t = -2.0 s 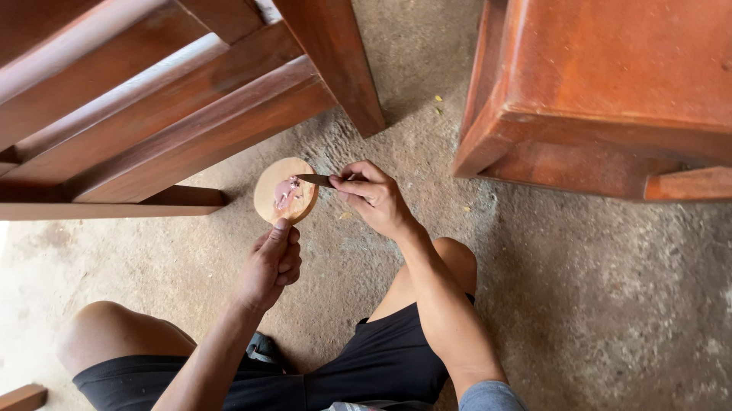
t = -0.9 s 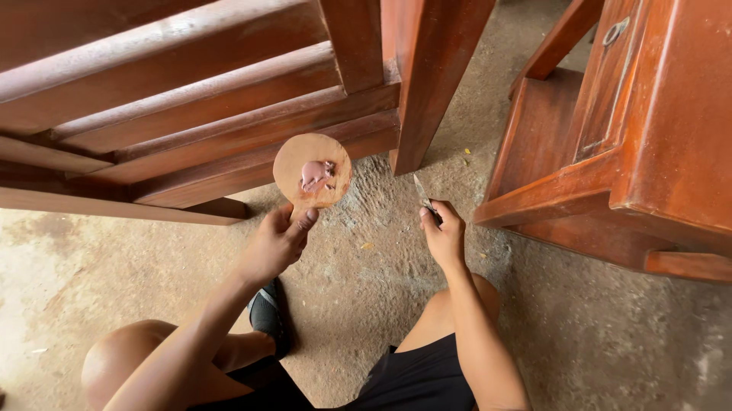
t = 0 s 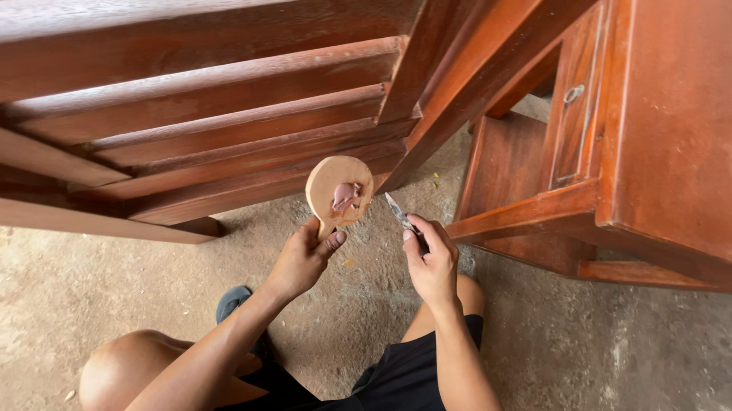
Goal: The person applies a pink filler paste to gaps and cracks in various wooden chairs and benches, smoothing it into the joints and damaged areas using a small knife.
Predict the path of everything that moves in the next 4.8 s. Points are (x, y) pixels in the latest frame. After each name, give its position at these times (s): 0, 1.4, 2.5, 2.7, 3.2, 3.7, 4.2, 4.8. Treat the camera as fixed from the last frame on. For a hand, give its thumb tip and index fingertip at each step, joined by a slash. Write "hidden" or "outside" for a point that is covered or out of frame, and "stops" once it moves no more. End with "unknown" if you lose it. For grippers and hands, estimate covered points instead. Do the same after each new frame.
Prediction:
round wooden paddle with pink filler: (340, 191) (332, 189) (328, 204) (326, 203) (318, 198) (323, 200) (317, 198) (318, 205)
small knife with dark handle: (407, 223) (411, 158) (399, 150) (399, 152) (389, 150) (405, 153) (402, 151) (362, 161)
left hand: (344, 235)/(338, 232) (342, 231)/(331, 238) (334, 247)/(325, 253) (332, 246)/(325, 250) (326, 240)/(313, 251) (329, 242)/(321, 248) (326, 240)/(314, 250) (326, 240)/(317, 252)
right hand: (408, 233)/(412, 216) (404, 175)/(415, 158) (385, 165)/(403, 148) (385, 168)/(403, 151) (371, 170)/(385, 153) (394, 169)/(411, 149) (392, 169)/(409, 148) (373, 162)/(370, 149)

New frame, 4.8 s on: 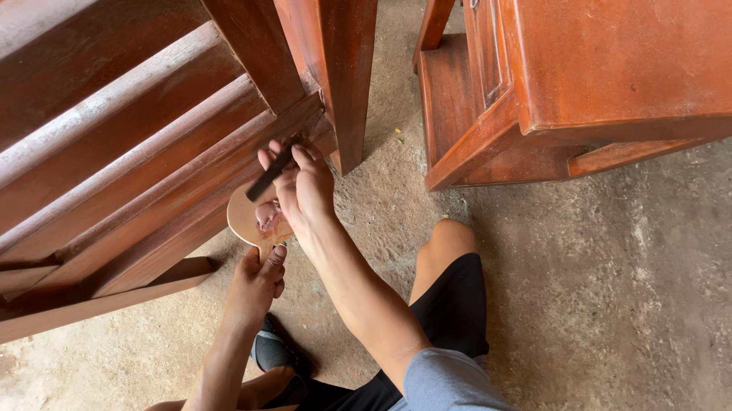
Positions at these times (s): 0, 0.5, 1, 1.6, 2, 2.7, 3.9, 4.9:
round wooden paddle with pink filler: (261, 215) (269, 217) (271, 218) (280, 221) (275, 219) (266, 221) (256, 214) (252, 217)
small knife with dark handle: (288, 154) (278, 137) (274, 133) (333, 148) (324, 130) (319, 137) (327, 145) (323, 143)
left hand: (281, 245)/(281, 259) (297, 248)/(294, 265) (300, 246)/(295, 264) (295, 249)/(293, 265) (290, 250)/(291, 264) (279, 254)/(282, 268) (272, 250)/(274, 263) (270, 252)/(272, 264)
right hand: (299, 151)/(291, 139) (290, 131)/(283, 124) (287, 126)/(283, 118) (333, 167)/(336, 149) (322, 152)/(326, 133) (310, 158)/(319, 138) (321, 168)/(327, 147) (315, 171)/(325, 142)

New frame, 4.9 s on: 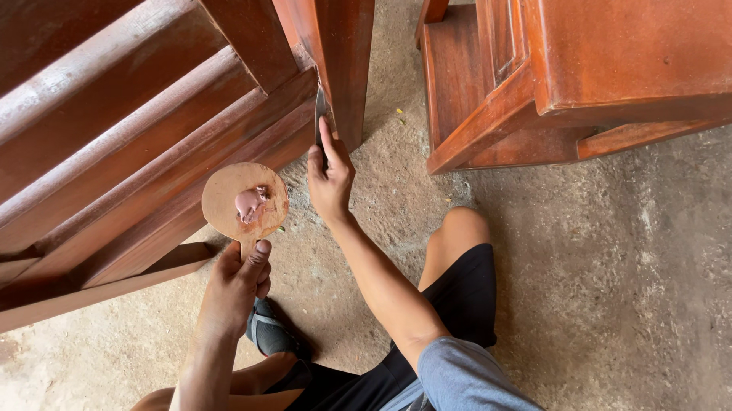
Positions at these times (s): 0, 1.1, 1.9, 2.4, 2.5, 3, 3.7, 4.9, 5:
round wooden paddle with pink filler: (245, 202) (240, 197) (249, 213) (246, 208) (253, 210) (253, 206) (255, 217) (252, 211) (251, 211)
small knife with dark handle: (320, 122) (340, 173) (313, 229) (352, 171) (347, 146) (331, 111) (313, 167) (280, 133) (282, 133)
left hand: (264, 239)/(268, 252) (252, 232)/(262, 247) (253, 242)/(264, 269) (251, 242)/(261, 268) (258, 240)/(267, 266) stops
right hand: (312, 153)/(322, 122) (339, 187)/(341, 159) (340, 239)/(320, 226) (358, 195)/(353, 177) (353, 175)/(349, 152) (333, 144)/(334, 115) (311, 171)/(312, 157) (286, 130)/(286, 121) (287, 132)/(287, 123)

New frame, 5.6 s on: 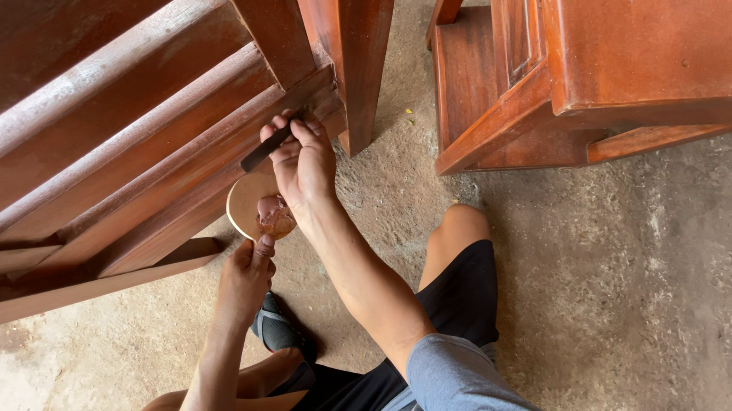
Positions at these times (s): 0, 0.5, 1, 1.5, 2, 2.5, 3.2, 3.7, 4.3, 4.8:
small knife with dark handle: (291, 124) (290, 129) (294, 131) (293, 134) (288, 123) (288, 131) (334, 121) (333, 111) (338, 114) (321, 189)
left hand: (269, 236)/(273, 262) (272, 235)/(276, 262) (275, 234)/(276, 262) (275, 236)/(277, 264) (274, 234)/(278, 261) (273, 235)/(277, 261) (269, 236)/(273, 260) (271, 237)/(274, 264) (271, 236)/(278, 263) (257, 225)/(270, 252)
right hand: (298, 123)/(294, 113) (296, 124)/(297, 115) (298, 125)/(300, 117) (299, 130)/(301, 121) (290, 124)/(294, 113) (292, 125)/(296, 112) (332, 132)/(330, 121) (331, 120)/(331, 108) (335, 119)/(336, 104) (342, 196)/(324, 185)

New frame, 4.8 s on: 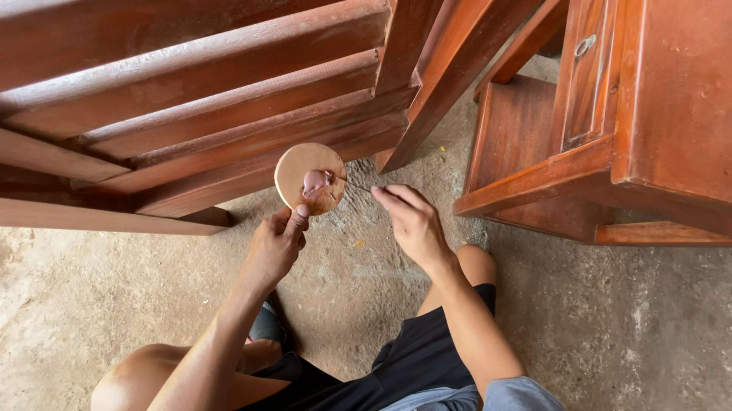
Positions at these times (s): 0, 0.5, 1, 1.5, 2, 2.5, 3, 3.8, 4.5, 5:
round wooden paddle with pink filler: (310, 179) (307, 178) (312, 189) (336, 203) (354, 201) (320, 236) (297, 223) (291, 244) (298, 255) (315, 250)
small knife with dark handle: (372, 191) (418, 152) (413, 176) (406, 212) (402, 227) (362, 227) (379, 219) (344, 272) (306, 297) (296, 306)
left hand: (305, 205)/(303, 235) (303, 206)/(301, 236) (307, 212)/(303, 244) (333, 226)/(320, 249) (351, 232)/(334, 244) (330, 276)/(316, 286) (306, 255)/(296, 236) (300, 260)/(311, 272) (290, 263)/(314, 294) (304, 258)/(331, 277)
right hand: (388, 203)/(376, 188) (416, 182)/(415, 161) (415, 197)/(416, 181) (406, 221)/(409, 207) (400, 222)/(399, 211) (360, 227)/(357, 214) (372, 220)/(373, 206) (341, 279)/(336, 278) (303, 308)/(301, 308) (294, 319)/(293, 319)

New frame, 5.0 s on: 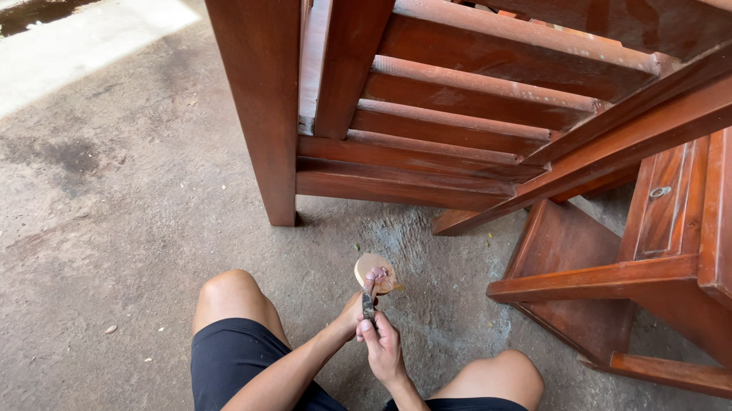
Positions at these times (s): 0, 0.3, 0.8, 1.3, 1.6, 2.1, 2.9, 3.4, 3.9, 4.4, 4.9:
round wooden paddle with pink filler: (375, 274) (379, 275) (375, 274) (378, 271) (376, 271) (372, 270) (374, 271) (386, 257) (417, 263) (423, 276) (416, 290)
small knife with dark handle: (368, 311) (375, 312) (377, 311) (380, 305) (379, 307) (367, 312) (374, 311) (435, 316) (517, 349) (514, 348) (530, 343)
left hand: (368, 276)/(376, 305) (368, 274)/(379, 304) (368, 274)/(379, 304) (369, 272)/(380, 303) (368, 272)/(379, 297) (365, 274)/(372, 300) (367, 275)/(370, 305) (370, 264)/(379, 293) (418, 297)/(412, 300) (418, 309)/(410, 312) (413, 321)/(412, 319)
right hand: (365, 321)/(358, 323) (370, 319)/(363, 320) (372, 320)/(365, 321) (376, 316)/(368, 316) (373, 317)/(365, 318) (366, 320)/(360, 326) (369, 319)/(364, 325) (430, 321)/(429, 332) (509, 349)/(512, 365) (514, 356)/(519, 358) (535, 355)/(533, 350)

